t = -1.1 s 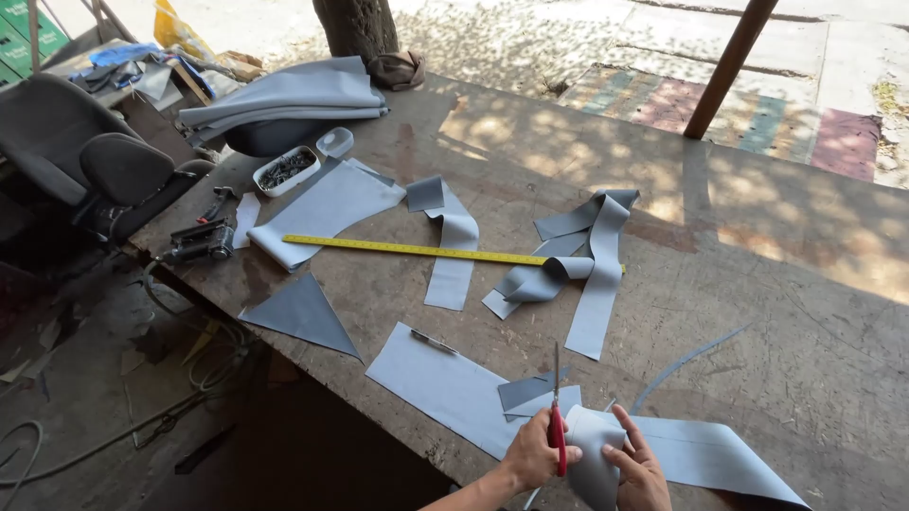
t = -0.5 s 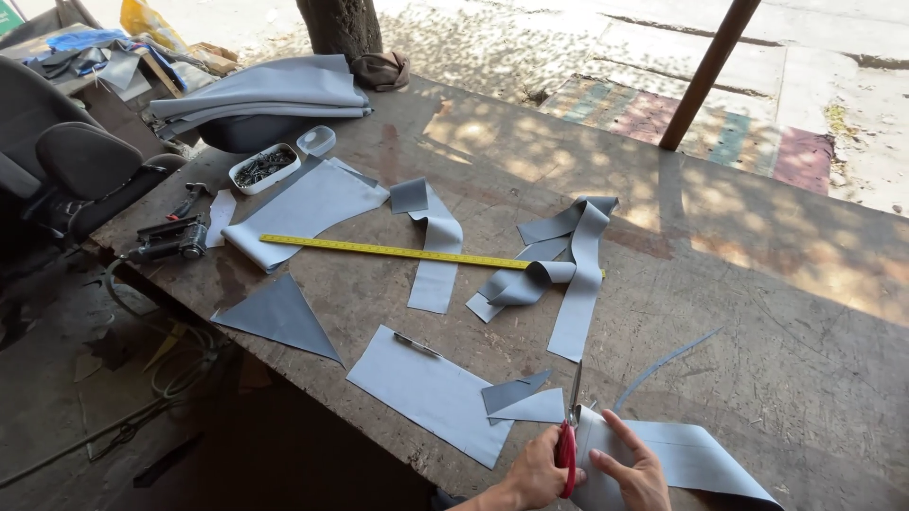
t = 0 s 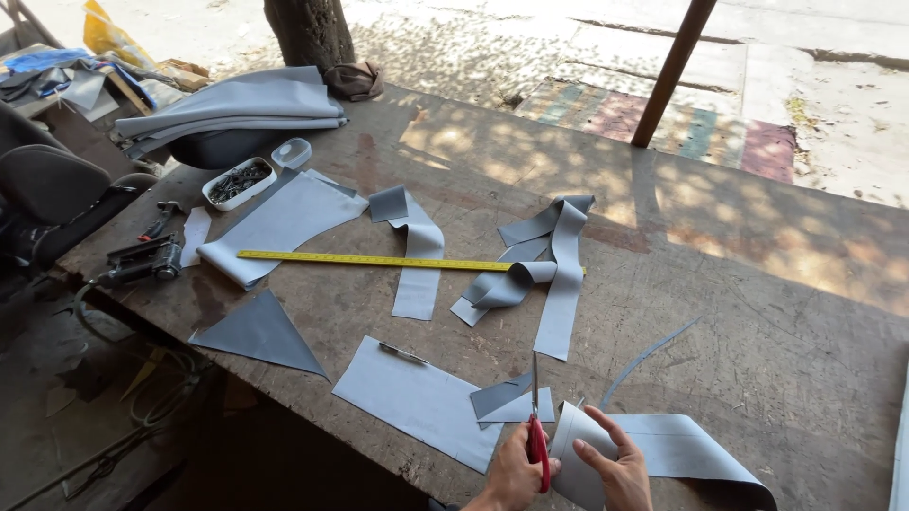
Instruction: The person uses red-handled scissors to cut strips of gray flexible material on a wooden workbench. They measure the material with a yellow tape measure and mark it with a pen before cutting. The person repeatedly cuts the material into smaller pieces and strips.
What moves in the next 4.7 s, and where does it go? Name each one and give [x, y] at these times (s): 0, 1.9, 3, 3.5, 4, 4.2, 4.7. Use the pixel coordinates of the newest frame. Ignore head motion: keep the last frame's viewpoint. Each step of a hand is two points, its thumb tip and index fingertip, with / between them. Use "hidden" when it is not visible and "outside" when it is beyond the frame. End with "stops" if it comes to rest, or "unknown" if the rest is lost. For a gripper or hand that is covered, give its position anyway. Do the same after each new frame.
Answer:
red-handled scissors: [537, 424] [546, 472] [602, 481] [598, 481] [594, 482] [592, 475] [583, 476]
long gray strip: [632, 447] [686, 443] [707, 434] [692, 435] [689, 435] [681, 431] [670, 432]
left hand: [562, 462]/[548, 439] [538, 461]/[545, 486] outside/[600, 490] outside/[596, 498] outside/[589, 500] [585, 505]/[580, 496] [578, 500]/[581, 493]
right hand: [573, 438]/[586, 407] [644, 438]/[660, 423] [666, 443]/[697, 413] [648, 446]/[677, 414] [642, 449]/[670, 416] [629, 451]/[656, 416] [612, 454]/[642, 415]

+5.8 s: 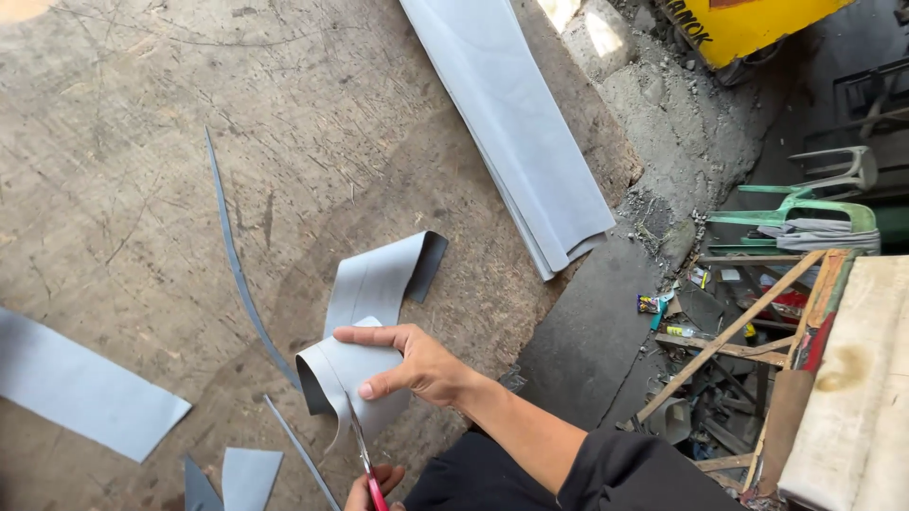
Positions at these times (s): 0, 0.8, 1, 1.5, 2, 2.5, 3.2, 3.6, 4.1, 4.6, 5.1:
red-handled scissors: [369, 471] [384, 489] [388, 507] outside stops
long gray strip: [358, 334] [379, 377] [392, 412] [405, 434] [398, 411] [399, 436] [393, 411] [393, 422] [391, 409] [403, 429] [396, 418]
left hand: [398, 502]/[389, 474] outside/[397, 490] outside outside outside outside outside outside outside outside outside
right hand: [362, 396]/[338, 338] [373, 432]/[358, 352] [384, 475]/[365, 402] [407, 505]/[392, 417] [409, 448]/[394, 412] [414, 495]/[374, 423] [405, 451]/[388, 416] [416, 484]/[378, 411] [407, 465]/[378, 392] [406, 488]/[372, 418] [398, 460]/[379, 415]

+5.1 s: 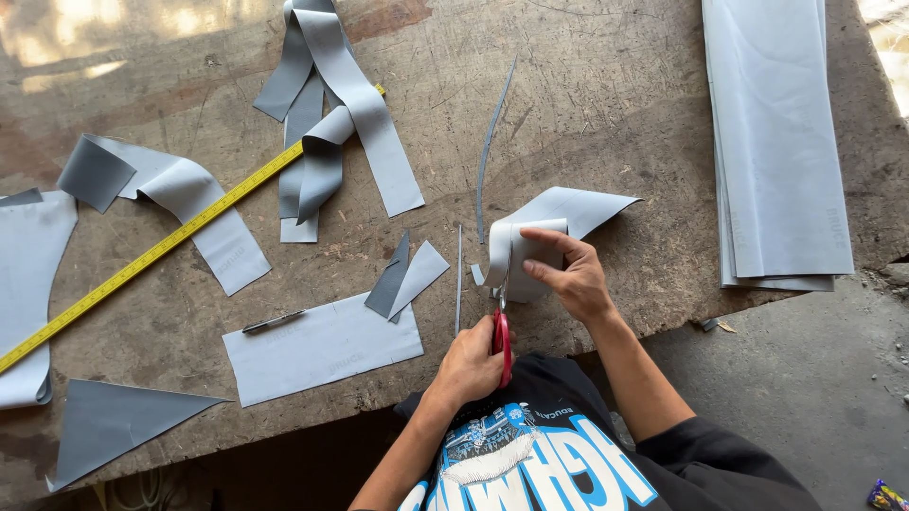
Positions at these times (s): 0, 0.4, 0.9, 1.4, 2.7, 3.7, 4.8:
long gray strip: [534, 238] [530, 245] [531, 249] [526, 253] stops
left hand: [510, 356]/[505, 346] [510, 356]/[504, 346] [506, 352]/[499, 346] [506, 352]/[502, 341] [499, 348]/[490, 332] [498, 351]/[495, 339] [507, 353]/[507, 343]
right hand: [520, 266]/[524, 230] [513, 284]/[518, 227] [524, 256]/[532, 228] [511, 279]/[519, 225] [507, 288]/[514, 229] stops

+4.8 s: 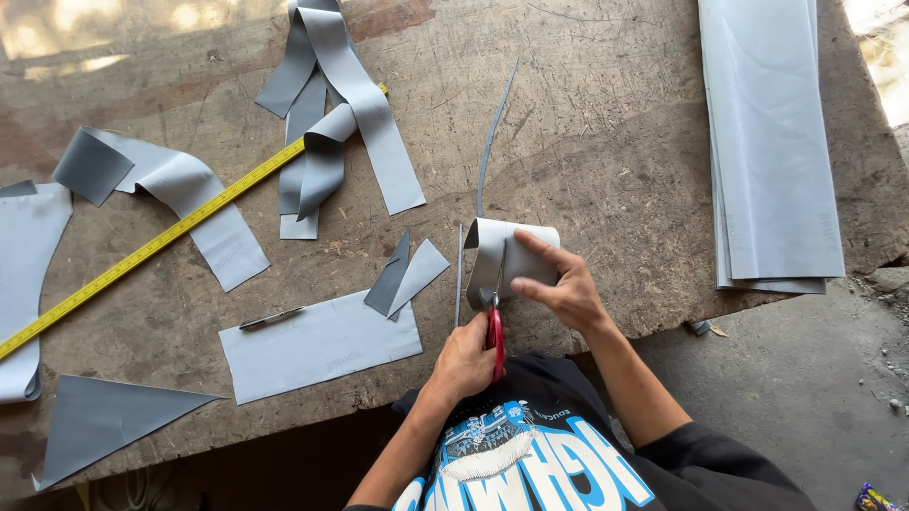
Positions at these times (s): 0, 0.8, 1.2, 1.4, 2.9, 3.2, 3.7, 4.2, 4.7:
left hand: [508, 351]/[509, 342] [503, 354]/[493, 341] [509, 358]/[511, 339] [501, 357]/[498, 335] [498, 349]/[489, 334] [503, 349]/[491, 330] [506, 353]/[498, 332] [510, 354]/[503, 338] [510, 353]/[509, 340]
right hand: [511, 291]/[518, 234] [515, 296]/[518, 238] [521, 274]/[527, 233] [513, 286]/[520, 226] [513, 292]/[521, 229] [513, 303]/[518, 239] [521, 281]/[524, 238] [529, 268]/[537, 228] [510, 274]/[518, 238]

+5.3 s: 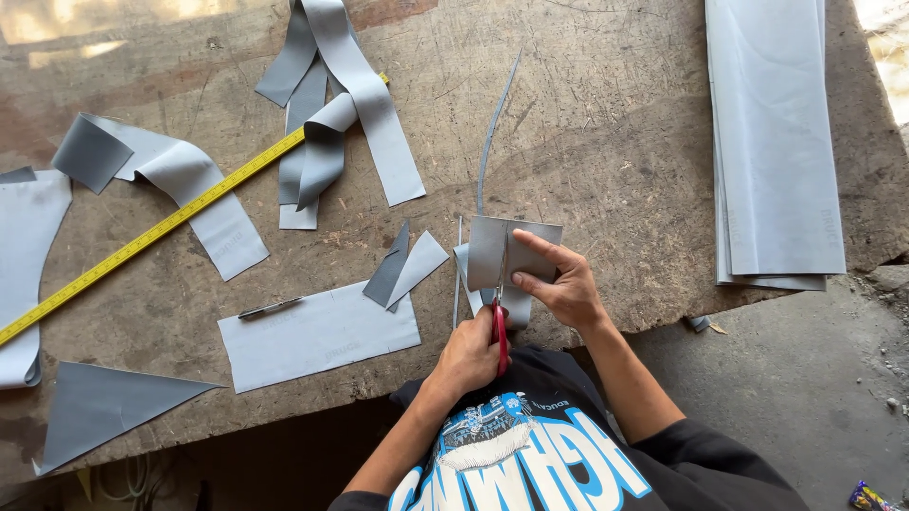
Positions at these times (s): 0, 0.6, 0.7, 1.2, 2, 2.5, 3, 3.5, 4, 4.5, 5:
red-handled scissors: [498, 305] [497, 302] [498, 301] [498, 301] [457, 335] outside [274, 156] [245, 388] [146, 394] [149, 386] [140, 385]
long gray strip: [530, 260] [529, 267] [529, 268] [530, 270] [500, 259] [359, 157] [315, 124] stops
narrow curled gray offcut: hidden hidden hidden [470, 248] [470, 248] [470, 248] [470, 248] [483, 232] hidden hidden hidden
left hand: [508, 344]/[506, 331] [503, 341]/[498, 318] [502, 341]/[498, 319] [507, 340]/[507, 326] [490, 336]/[467, 310] [303, 62]/[245, 24] [317, 199]/[302, 193] [300, 378]/[282, 390] [220, 362]/[184, 382] [227, 354]/[196, 371] [215, 357]/[181, 373]
right hand: [509, 281]/[516, 236] [513, 285]/[514, 247] [512, 286]/[513, 245] [513, 287]/[515, 247] [557, 258]/[549, 197] [499, 312]/[502, 275] [493, 281]/[504, 239] [484, 249]/[492, 241] unknown

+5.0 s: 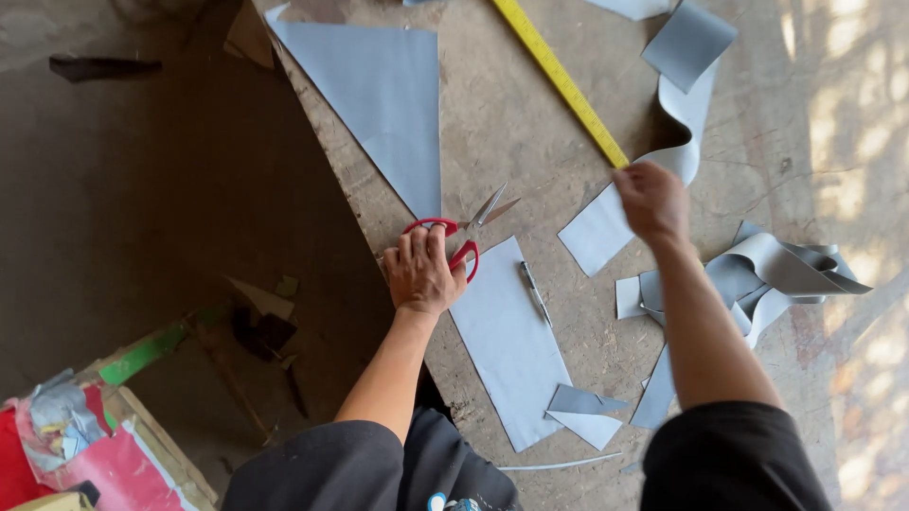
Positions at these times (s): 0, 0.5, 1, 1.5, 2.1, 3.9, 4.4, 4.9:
red-handled scissors: [459, 236] [470, 243] [466, 241] [466, 246] [505, 288] [517, 360] stops
light gray rectangular piece: [508, 345] [508, 345] [508, 345] [514, 354] outside outside outside [645, 489]
pen: [535, 292] [549, 277] [568, 288] stops
long yellow measuring ruler: [575, 99] [575, 99] [575, 99] [575, 99] [575, 99] [529, 10] [512, 267] [484, 361]
left hand: [459, 252]/[441, 226] [462, 257]/[442, 234] [459, 262]/[442, 231] [467, 260]/[440, 236] [465, 264]/[444, 243] [723, 242]/[712, 214] [544, 420]/[553, 381] [552, 457]/[566, 429]
right hand: [615, 169]/[624, 168] [543, 281]/[551, 267] [511, 277]/[531, 254] [503, 311]/[539, 290] outside outside outside outside

